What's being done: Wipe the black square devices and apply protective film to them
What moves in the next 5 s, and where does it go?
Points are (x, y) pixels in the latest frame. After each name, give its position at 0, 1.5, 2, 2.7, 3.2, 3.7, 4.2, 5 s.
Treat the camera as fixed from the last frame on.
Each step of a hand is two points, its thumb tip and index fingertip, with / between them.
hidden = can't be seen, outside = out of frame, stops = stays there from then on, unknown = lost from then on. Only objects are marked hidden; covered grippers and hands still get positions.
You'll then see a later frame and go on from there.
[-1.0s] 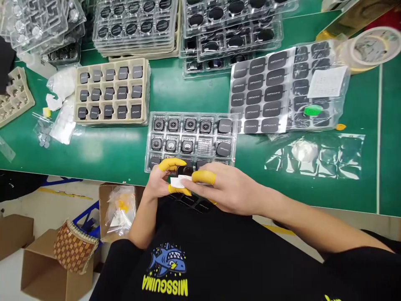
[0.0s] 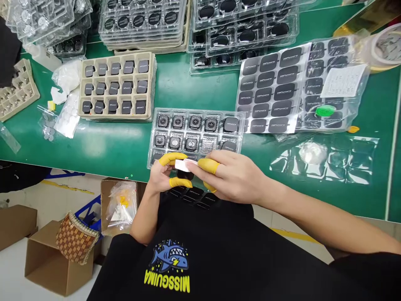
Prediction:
black square smartwatch body: (184, 171) (182, 172) (182, 170) (173, 167) (180, 168) (178, 169) (177, 168) (180, 171)
small white wiping cloth: (182, 165) (182, 163) (189, 179) (202, 154) (180, 175) (190, 161) (192, 150) (186, 173)
small clear backing sheet with black films: (194, 197) (191, 202) (187, 203) (187, 199) (187, 205) (192, 203) (195, 203) (198, 207)
left hand: (188, 192)/(185, 158) (185, 192)/(182, 158) (181, 196)/(182, 158) (176, 193)/(171, 155) (182, 196)/(179, 157) (179, 196)/(177, 157) (182, 192)/(176, 156) (182, 198)/(180, 159)
right hand: (201, 175)/(182, 171) (200, 169)/(188, 167) (200, 186)/(188, 181) (226, 152)/(205, 154) (196, 180)/(181, 178) (211, 160)/(193, 162) (209, 151)/(193, 151) (197, 175)/(183, 180)

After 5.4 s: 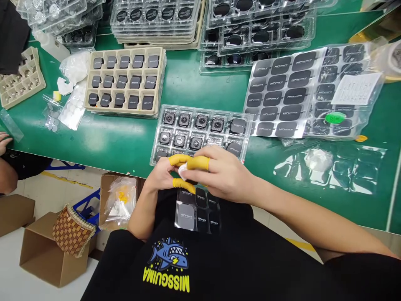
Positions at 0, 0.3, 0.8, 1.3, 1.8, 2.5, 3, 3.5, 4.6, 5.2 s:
black square smartwatch body: (187, 174) (181, 168) (186, 170) (184, 169) (186, 171) (188, 170) (191, 167) (199, 193) (209, 213) (212, 205)
small white wiping cloth: (184, 171) (209, 153) (206, 170) (212, 151) (196, 172) (212, 161) (273, 162) (341, 164) (347, 166) (347, 166)
small clear backing sheet with black films: (198, 211) (202, 202) (206, 208) (205, 207) (206, 210) (209, 204) (211, 196) (211, 217) (227, 190) (237, 199)
left hand: (190, 197)/(194, 165) (186, 190)/(184, 157) (186, 197)/(186, 158) (186, 195)/(185, 157) (184, 198)/(186, 158) (186, 196)/(187, 159) (194, 189)/(192, 156) (200, 235)/(201, 181) (210, 244)/(217, 200) (216, 232)/(220, 194)
right hand: (193, 170)/(183, 174) (214, 154)/(206, 157) (212, 172)/(201, 174) (214, 154)/(207, 155) (205, 178)/(193, 179) (218, 164)/(208, 166) unknown

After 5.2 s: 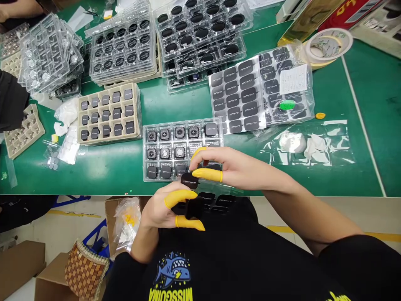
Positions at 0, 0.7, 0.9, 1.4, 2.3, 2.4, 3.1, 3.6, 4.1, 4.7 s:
black square smartwatch body: (195, 209) (195, 208) (196, 209) (195, 210) (185, 186) (185, 183) (181, 180) stops
small clear backing sheet with black films: (212, 199) (210, 193) (212, 188) (212, 181) (202, 180) (204, 180) (200, 184) (201, 179) (201, 185) (202, 186)
black protective film with logo: (189, 180) (192, 174) (193, 167) (194, 157) (198, 164) (192, 176) (179, 180) stops
left hand: (204, 234)/(198, 197) (201, 239)/(199, 197) (203, 241)/(199, 198) (204, 237)/(197, 196) (195, 210)/(182, 175) (196, 205)/(183, 170) (190, 204)/(177, 165) (192, 205)/(180, 167) stops
right hand: (193, 174)/(193, 175) (189, 165)/(197, 168) (189, 158)/(198, 162) (191, 150)/(199, 152) (202, 155)/(208, 158) (192, 168)/(201, 169) (181, 173)/(187, 178) stops

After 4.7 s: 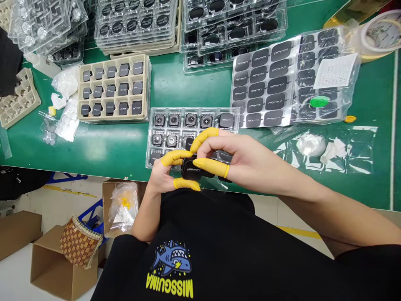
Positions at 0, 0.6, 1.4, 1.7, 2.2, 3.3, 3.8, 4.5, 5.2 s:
black square smartwatch body: (190, 170) (190, 168) (194, 167) (192, 166) (190, 165) (194, 167) (210, 140) (207, 139) (207, 139)
black square smartwatch body: (207, 121) (207, 121) (207, 121) (207, 121) (207, 121) (207, 121) (207, 121) (206, 121) (200, 157)
small clear backing sheet with black films: (213, 177) (212, 178) (200, 190) (198, 191) (200, 188) (197, 192) (178, 177) (179, 176) hidden
black protective film with logo: (192, 168) (192, 168) (194, 166) (193, 165) (190, 165) (194, 167) (210, 140) (207, 139) (207, 139)
left hand: (199, 196)/(191, 154) (197, 195)/(190, 154) (195, 196)/(191, 157) (197, 192)/(189, 156) (197, 183)/(187, 152) (199, 185)/(189, 157) (170, 183)/(158, 155) (171, 183)/(160, 158) (202, 186)/(188, 162)
right hand: (195, 161)/(202, 168) (193, 160)/(200, 167) (182, 180)/(194, 166) (177, 169)/(195, 164) (185, 155)/(201, 163) (191, 155)/(198, 166) (209, 137)/(210, 139) (202, 121)/(206, 117) (190, 162)/(195, 145)

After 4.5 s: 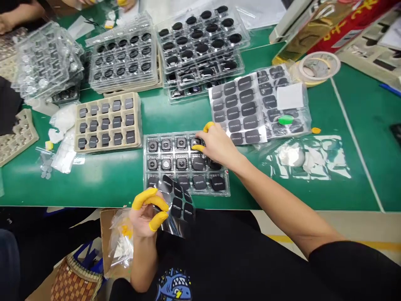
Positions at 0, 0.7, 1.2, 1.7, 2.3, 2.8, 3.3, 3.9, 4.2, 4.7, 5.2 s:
black square smartwatch body: (197, 143) (192, 187) (183, 199) (190, 219) (152, 211) (187, 201) (187, 192) (186, 194) (187, 196) (188, 198) (182, 194)
small white wiping cloth: (315, 161) (315, 161) (315, 161) (315, 161) (315, 161) (314, 147) (325, 157) (188, 194) (190, 203) (195, 202) (199, 176)
small clear backing sheet with black films: (177, 206) hidden hidden (194, 236) (177, 213) (206, 206) (207, 196) (199, 213) (194, 218) (198, 221) (195, 212)
left hand: (170, 214)/(156, 189) (200, 212)/(184, 188) (194, 204)/(186, 189) (198, 229)/(186, 195) (164, 217)/(143, 193) (191, 212)/(176, 186) (190, 205)/(177, 180) (197, 211)/(188, 182) (194, 214)/(188, 185) (194, 216)/(188, 187) (188, 206)/(178, 180)
right hand: (193, 144)/(196, 139) (185, 191)/(188, 172) (191, 202)/(187, 188) (180, 208)/(184, 200) (252, 172)/(254, 173) (291, 145)/(293, 144) (324, 161)/(321, 155) (194, 196)/(188, 195) (198, 204)/(195, 208) (201, 208)/(194, 211) (205, 177)/(199, 180)

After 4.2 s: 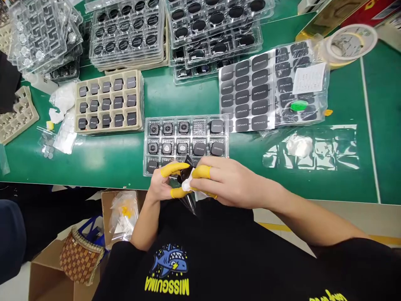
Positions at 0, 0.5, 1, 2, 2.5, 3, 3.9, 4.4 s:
black square smartwatch body: (185, 176) (186, 177) (180, 173) (181, 172) (179, 171) (185, 173) (180, 173) (176, 173)
small white wiping cloth: (187, 183) (192, 181) (198, 157) (184, 179) (198, 159) (181, 160) (193, 156) (173, 177)
left hand: (191, 194)/(187, 166) (191, 196)/(186, 168) (185, 186)/(177, 161) (188, 189)/(182, 161) (185, 186)/(177, 161) (188, 188)/(181, 161) (185, 188)/(178, 161) (186, 192)/(178, 161)
right hand: (195, 183)/(192, 187) (197, 187)/(191, 189) (205, 158)/(198, 161) (190, 182)/(185, 183) (203, 155)/(197, 157) (186, 163)/(181, 164) (201, 153)/(197, 158) (184, 175)/(178, 183)

